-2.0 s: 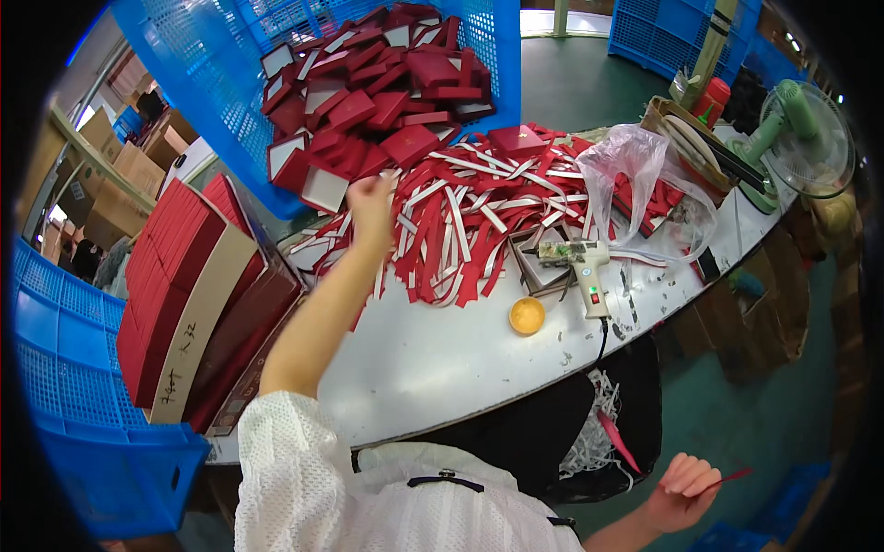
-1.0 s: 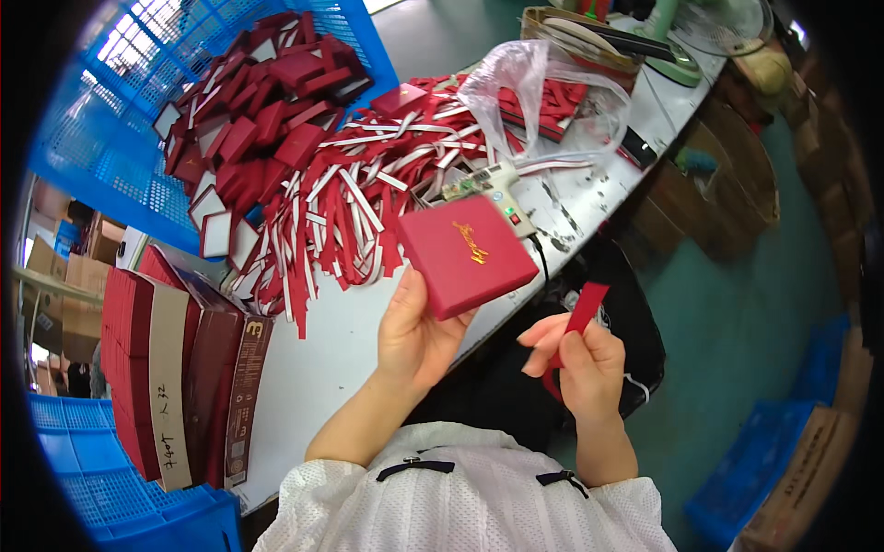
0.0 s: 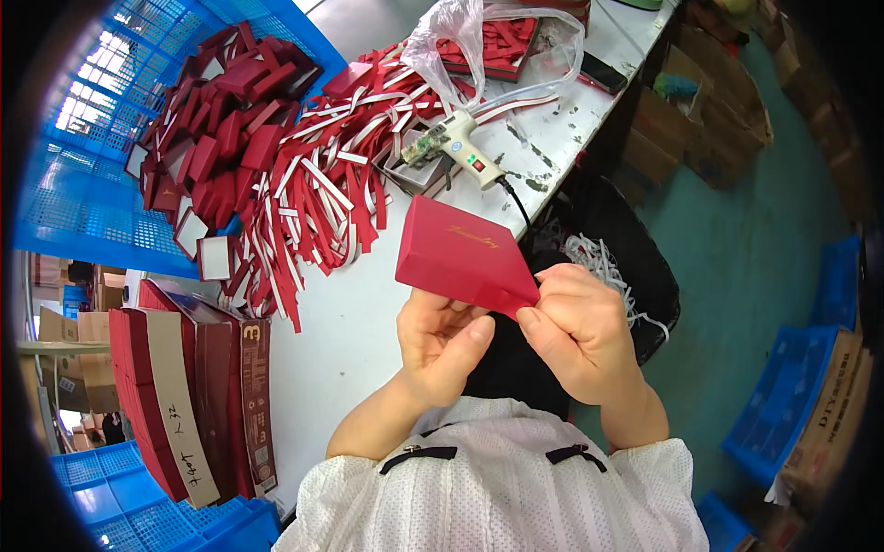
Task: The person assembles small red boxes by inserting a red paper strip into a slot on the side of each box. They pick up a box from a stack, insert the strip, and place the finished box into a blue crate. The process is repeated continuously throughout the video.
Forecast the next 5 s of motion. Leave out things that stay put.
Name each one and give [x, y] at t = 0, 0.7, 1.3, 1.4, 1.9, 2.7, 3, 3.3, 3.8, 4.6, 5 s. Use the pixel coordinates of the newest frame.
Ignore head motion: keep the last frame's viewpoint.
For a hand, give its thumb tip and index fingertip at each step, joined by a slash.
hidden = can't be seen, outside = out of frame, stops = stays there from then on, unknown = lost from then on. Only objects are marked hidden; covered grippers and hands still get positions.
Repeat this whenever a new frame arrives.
red box lid with gold lettering: [463, 254] [444, 247] [448, 252] [449, 255] [392, 279] [394, 288] [395, 289] [399, 295] [391, 301] [391, 283] [410, 272]
red paper strip: [514, 302] [496, 286] [487, 280] [483, 277] [455, 291] [459, 292] [451, 296] [434, 307] [409, 309] [423, 296] [430, 292]
left hand: [483, 316]/[480, 266] [453, 265]/[445, 225] [379, 263]/[401, 237] [374, 267]/[396, 242] [365, 280]/[379, 268] [386, 283]/[394, 279] [381, 290]/[390, 280] [357, 306]/[370, 288] [344, 318]/[359, 298] [376, 298]/[390, 275] [351, 280]/[380, 258]
right hand: [525, 313]/[550, 334] [521, 295]/[534, 312] [550, 264]/[535, 239] [542, 258]/[528, 233] [517, 286]/[502, 276] [512, 290]/[501, 278] [490, 291]/[479, 282] [478, 291]/[466, 276] [446, 283]/[442, 278] [441, 293]/[439, 285] [482, 276]/[471, 257]

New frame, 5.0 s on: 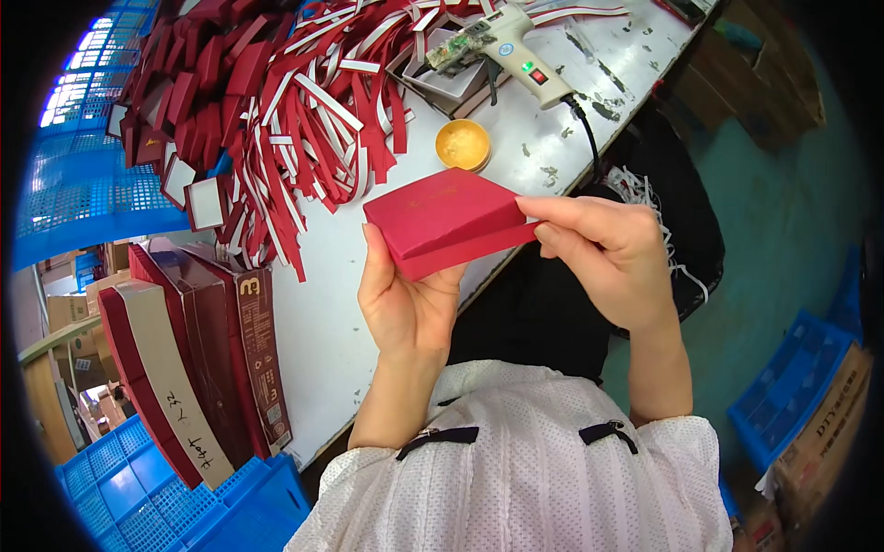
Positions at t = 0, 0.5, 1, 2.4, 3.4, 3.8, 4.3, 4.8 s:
red box lid with gold lettering: [442, 218] [451, 235] [462, 218] [477, 234] [474, 277] [511, 281] [291, 459] [150, 410]
red paper strip: [472, 250] [475, 260] [510, 253] [548, 273] [502, 277] hidden hidden hidden
left hand: [360, 229]/[399, 199] [356, 243]/[403, 209] [454, 238]/[479, 208] [419, 226]/[468, 201] [425, 227]/[497, 233] [458, 242]/[484, 232] [257, 457]/[270, 447] [149, 428]/[150, 420]
right hand: [546, 232]/[533, 204] [541, 229]/[530, 199] [528, 263]/[525, 234] [570, 252]/[582, 215] [497, 329]/[533, 209] [508, 285]/[529, 223] [423, 308]/[400, 265] [449, 327]/[440, 306]

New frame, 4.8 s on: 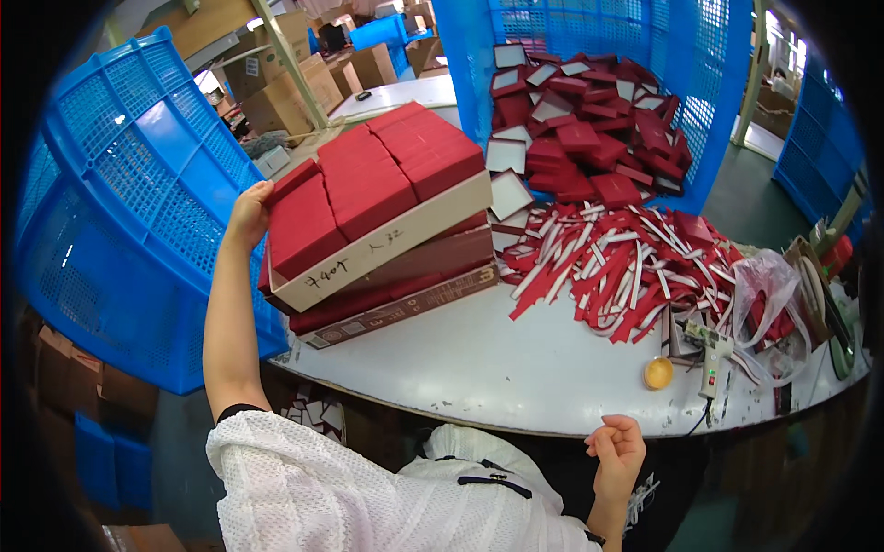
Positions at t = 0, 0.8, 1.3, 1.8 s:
red paper strip with white backing: hidden [626, 311] [625, 277] [600, 348]
left hand: [268, 181]/[277, 182] [265, 179]/[274, 179] [570, 333]/[582, 307] [608, 278]/[618, 285]
right hand: [598, 434]/[604, 421] [619, 319]/[631, 303] [621, 308]/[622, 303] [601, 406]/[610, 388]

